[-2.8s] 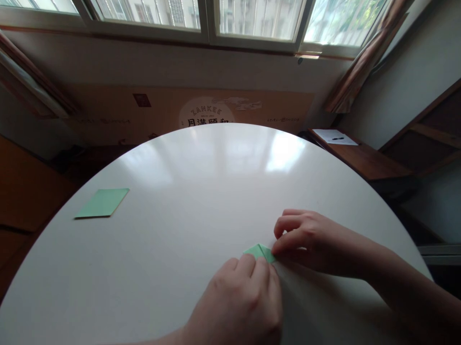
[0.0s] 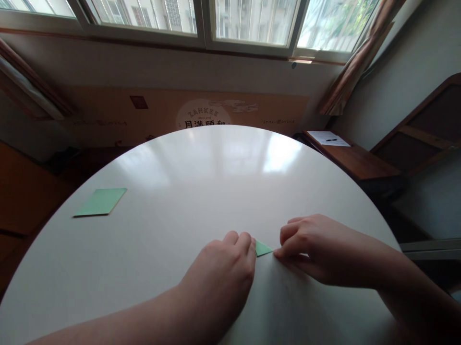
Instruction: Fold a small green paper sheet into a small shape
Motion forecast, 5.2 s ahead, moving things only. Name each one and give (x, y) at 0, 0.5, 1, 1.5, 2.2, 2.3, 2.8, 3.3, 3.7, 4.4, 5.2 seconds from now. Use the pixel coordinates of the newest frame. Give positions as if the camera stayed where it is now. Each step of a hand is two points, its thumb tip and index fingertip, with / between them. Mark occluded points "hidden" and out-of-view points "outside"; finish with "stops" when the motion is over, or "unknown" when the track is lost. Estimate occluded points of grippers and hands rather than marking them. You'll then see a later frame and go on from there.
small folded green paper: (260, 248) (257, 248) (258, 262) (243, 235) (243, 243) (243, 234) (244, 237) (247, 245) (251, 245) (254, 246) (249, 248)
left hand: (238, 261)/(248, 261) (259, 258)/(257, 241) (253, 268)/(253, 263) (258, 230)/(242, 231) (256, 232)/(242, 239) (250, 223)/(242, 232) (245, 222)/(243, 233) (250, 231)/(251, 243) (250, 235)/(250, 245) stops
right hand: (288, 258)/(293, 274) (278, 225)/(269, 227) (275, 220)/(266, 213) (266, 188)/(258, 177) (256, 222)/(247, 195) (258, 218)/(251, 192) (256, 230)/(245, 203) (253, 238)/(244, 205) (254, 239)/(244, 204) (255, 236)/(243, 196) (248, 241)/(238, 198)

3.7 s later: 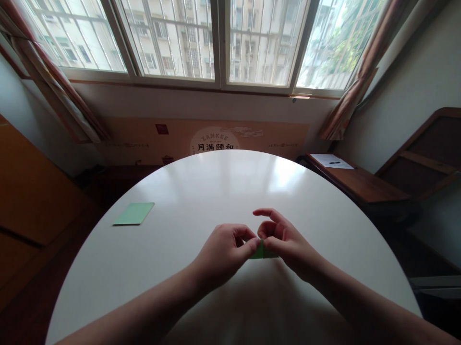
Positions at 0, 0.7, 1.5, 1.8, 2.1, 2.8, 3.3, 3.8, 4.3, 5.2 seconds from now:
small folded green paper: (260, 251) (262, 252) (258, 254) (258, 253) (260, 256) (253, 243) (248, 238) (250, 237) (256, 214) (258, 236)
left hand: (259, 242)/(259, 252) (259, 244)/(259, 253) (259, 246)/(258, 251) (257, 245)/(259, 251) (258, 246)/(256, 254) (248, 235)/(247, 241) (251, 228)/(248, 234) (252, 229)/(252, 235) (243, 213)/(241, 225) (266, 241)/(256, 248)
right hand: (262, 245)/(254, 217) (263, 243)/(253, 211) (257, 248)/(249, 212) (255, 249)/(251, 211) (255, 249)/(250, 209) (267, 249)/(252, 211) (255, 234)/(252, 233) (255, 237)/(256, 243) (269, 218)/(272, 223) (258, 235)/(259, 234)

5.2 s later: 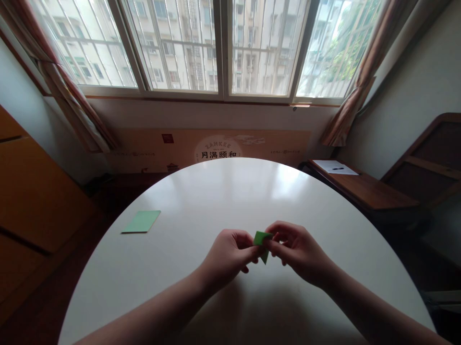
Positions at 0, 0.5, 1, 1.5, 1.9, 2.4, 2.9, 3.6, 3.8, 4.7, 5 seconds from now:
small folded green paper: (262, 243) (263, 239) (259, 245) (253, 248) (251, 250) (255, 252) (258, 251) (259, 259) (264, 256) (272, 261) (272, 264)
left hand: (270, 249)/(261, 256) (264, 235)/(261, 245) (260, 236)/(259, 247) (258, 234)/(256, 246) (257, 235)/(255, 245) (258, 239)/(256, 248) (258, 241)/(257, 233) (251, 232)/(251, 232) (255, 254)/(258, 260) (265, 312)/(273, 303) (267, 311)/(272, 298)
right hand: (262, 242)/(263, 242) (265, 235)/(268, 231) (267, 247)/(264, 242) (265, 250)/(261, 247) (261, 253)/(257, 249) (262, 241)/(264, 240) (257, 251)/(264, 242) (265, 258)/(264, 260) (271, 257)/(271, 259) (281, 268)/(281, 272) (279, 267)/(281, 271)

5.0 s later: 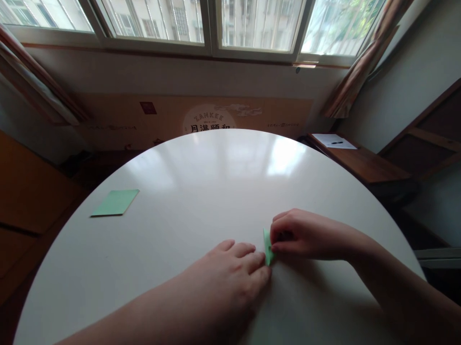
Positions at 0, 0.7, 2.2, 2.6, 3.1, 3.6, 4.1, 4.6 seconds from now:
left hand: (262, 303)/(268, 286) (242, 254)/(265, 265) (277, 295)/(287, 270) (280, 289)/(287, 268) stops
right hand: (276, 250)/(278, 254) (272, 247)/(271, 252) (270, 239)/(276, 245) stops

